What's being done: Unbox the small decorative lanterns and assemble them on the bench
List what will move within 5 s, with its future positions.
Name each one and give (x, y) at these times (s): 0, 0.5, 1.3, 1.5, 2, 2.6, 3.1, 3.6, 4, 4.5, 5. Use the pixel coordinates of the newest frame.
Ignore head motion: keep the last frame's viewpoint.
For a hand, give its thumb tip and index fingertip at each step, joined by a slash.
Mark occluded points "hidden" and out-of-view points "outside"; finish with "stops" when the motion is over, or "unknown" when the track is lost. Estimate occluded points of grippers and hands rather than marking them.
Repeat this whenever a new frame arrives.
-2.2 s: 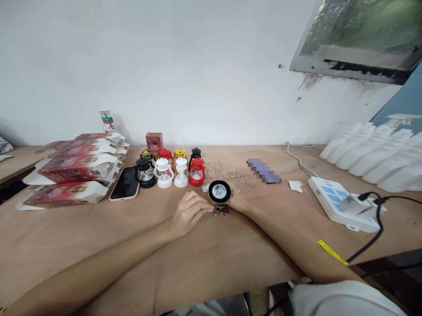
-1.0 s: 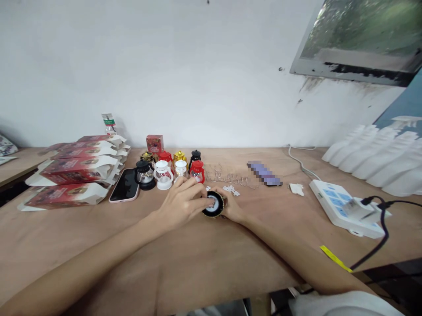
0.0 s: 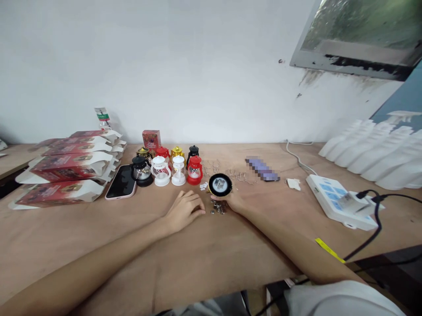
bronze miniature lantern: (220, 185) (215, 191) (209, 201) (209, 202) (209, 201) (208, 201) (217, 188) (214, 193) (214, 194) (209, 196) (210, 198)
left hand: (206, 212)/(203, 211) (195, 192)/(197, 194) (206, 198)/(207, 197) (207, 198)/(208, 197) (205, 195)/(207, 200) (207, 195)/(208, 198) (209, 203)/(209, 205) (213, 214)/(215, 215) (209, 212)/(215, 212) (191, 171)/(188, 170) (205, 191)/(209, 191)
right hand: (209, 197)/(209, 187) (208, 197)/(207, 187) (202, 203)/(200, 195) (203, 203)/(201, 195) (202, 205)/(201, 195) (203, 206)/(202, 195) (209, 195)/(212, 188) (207, 197)/(207, 189) (208, 196)/(207, 190) (206, 202)/(204, 192) (204, 202)/(202, 193)

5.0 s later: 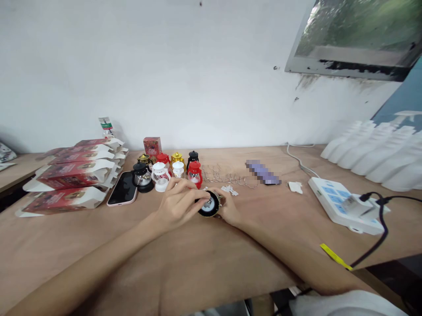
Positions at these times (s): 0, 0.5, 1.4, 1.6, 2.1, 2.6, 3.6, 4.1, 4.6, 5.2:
bronze miniature lantern: (210, 204) (212, 199) (209, 205) (190, 201) (182, 193) (184, 195) (184, 195) (191, 206) stops
left hand: (204, 196)/(208, 196) (206, 208)/(218, 206) (213, 217)/(209, 188) (199, 207)/(197, 191) (184, 198)/(183, 187) (187, 201)/(185, 189) (187, 201)/(186, 189) (195, 210)/(195, 195) (196, 212)/(197, 196) (194, 208)/(194, 194)
right hand: (205, 208)/(202, 199) (207, 204)/(206, 197) (200, 219)/(201, 201) (203, 212)/(202, 192) (214, 192)/(212, 193) (213, 193)/(210, 195) (204, 205)/(200, 207) (204, 213)/(195, 210) (205, 211)/(196, 209) (208, 210)/(196, 204)

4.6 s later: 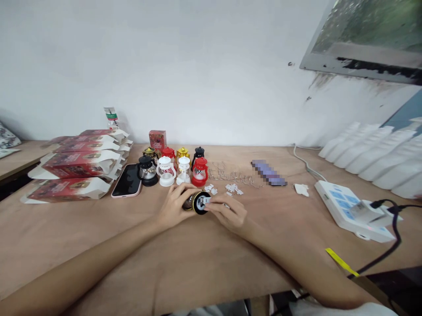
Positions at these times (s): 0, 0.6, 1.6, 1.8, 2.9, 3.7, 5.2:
right hand: (210, 208)/(203, 205) (213, 206)/(203, 200) (209, 210)/(200, 206) (208, 213)/(202, 209) (202, 215)/(204, 204) (219, 190)/(216, 189) (218, 191)/(212, 188)

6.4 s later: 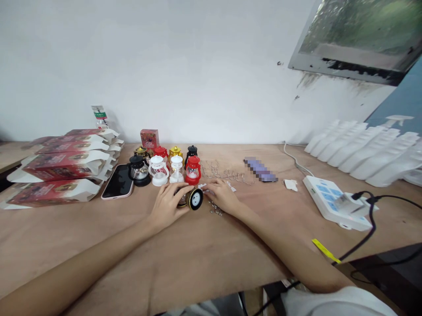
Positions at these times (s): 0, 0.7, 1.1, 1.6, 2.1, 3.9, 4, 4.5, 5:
bronze miniature lantern: (190, 198) (189, 197) (189, 198) (189, 199) (189, 201) (185, 194) (185, 194) (168, 191) (170, 193)
thin wire lantern handle: hidden hidden hidden hidden hidden hidden hidden (200, 196) (193, 212)
small white battery cover: (196, 199) (195, 197) (195, 198) (196, 200) hidden (188, 195) (188, 195) hidden hidden
left hand: (188, 202)/(193, 189) (188, 202)/(191, 187) (189, 202)/(192, 188) (189, 202)/(193, 189) (189, 202)/(194, 190) (185, 201)/(192, 189) (185, 200)/(192, 185) (166, 186)/(153, 183) (167, 188)/(155, 184)
right hand: (205, 192)/(200, 191) (211, 189)/(204, 186) (203, 198)/(199, 198) (203, 196)/(200, 198) (203, 196)/(203, 201) (248, 180)/(246, 181) (252, 178)/(249, 178) (210, 189)/(209, 195) (186, 233)/(185, 208)

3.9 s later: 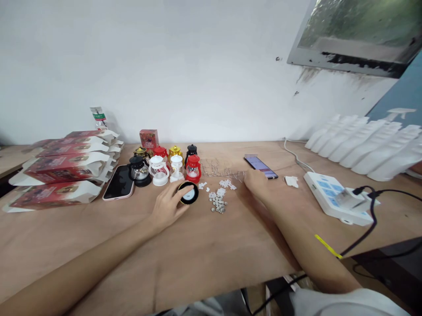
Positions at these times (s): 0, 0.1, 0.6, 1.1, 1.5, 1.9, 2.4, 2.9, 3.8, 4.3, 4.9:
bronze miniature lantern: (185, 193) (185, 193) (168, 190) (170, 193) (173, 196) (176, 198) (176, 199) (176, 199) (176, 195) (178, 194) (186, 196)
thin wire lantern handle: hidden hidden (201, 195) (193, 210) (199, 201) (196, 202) (197, 202) (197, 201) (200, 196) (202, 191) (203, 188)
left hand: (185, 200)/(192, 187) (185, 199)/(192, 184) (166, 186)/(153, 183) (167, 188)/(156, 184) (170, 192)/(161, 187) (172, 195)/(163, 189) (172, 194)/(164, 190) (171, 193)/(165, 189) (170, 192)/(167, 186) (173, 193)/(165, 188) (186, 209)/(178, 192)
right hand: (248, 177)/(246, 178) (252, 175)/(250, 176) (210, 187)/(209, 193) (188, 231)/(186, 207) (194, 209)/(193, 188) (192, 211)/(190, 192) (192, 213)/(191, 189) (191, 212)/(191, 191) (193, 211)/(195, 194) (214, 189)/(204, 189) (210, 195)/(212, 192)

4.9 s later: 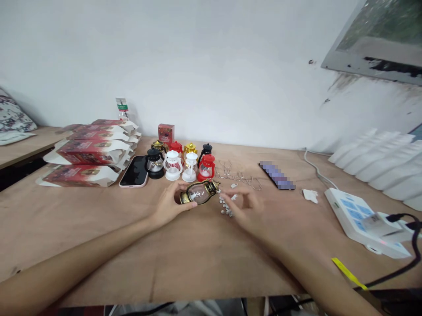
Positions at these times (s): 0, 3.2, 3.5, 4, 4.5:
bronze miniature lantern: (198, 193) (210, 195) stops
red printed cardboard box: hidden (148, 182) (186, 225) (180, 221) (172, 202)
left hand: (197, 205)/(190, 188) (146, 191)/(151, 170) (179, 223)/(188, 218) unknown
right hand: (223, 196)/(225, 192) (213, 221)/(204, 220) (205, 234)/(198, 228) (202, 238)/(197, 239) (203, 223)/(198, 219)

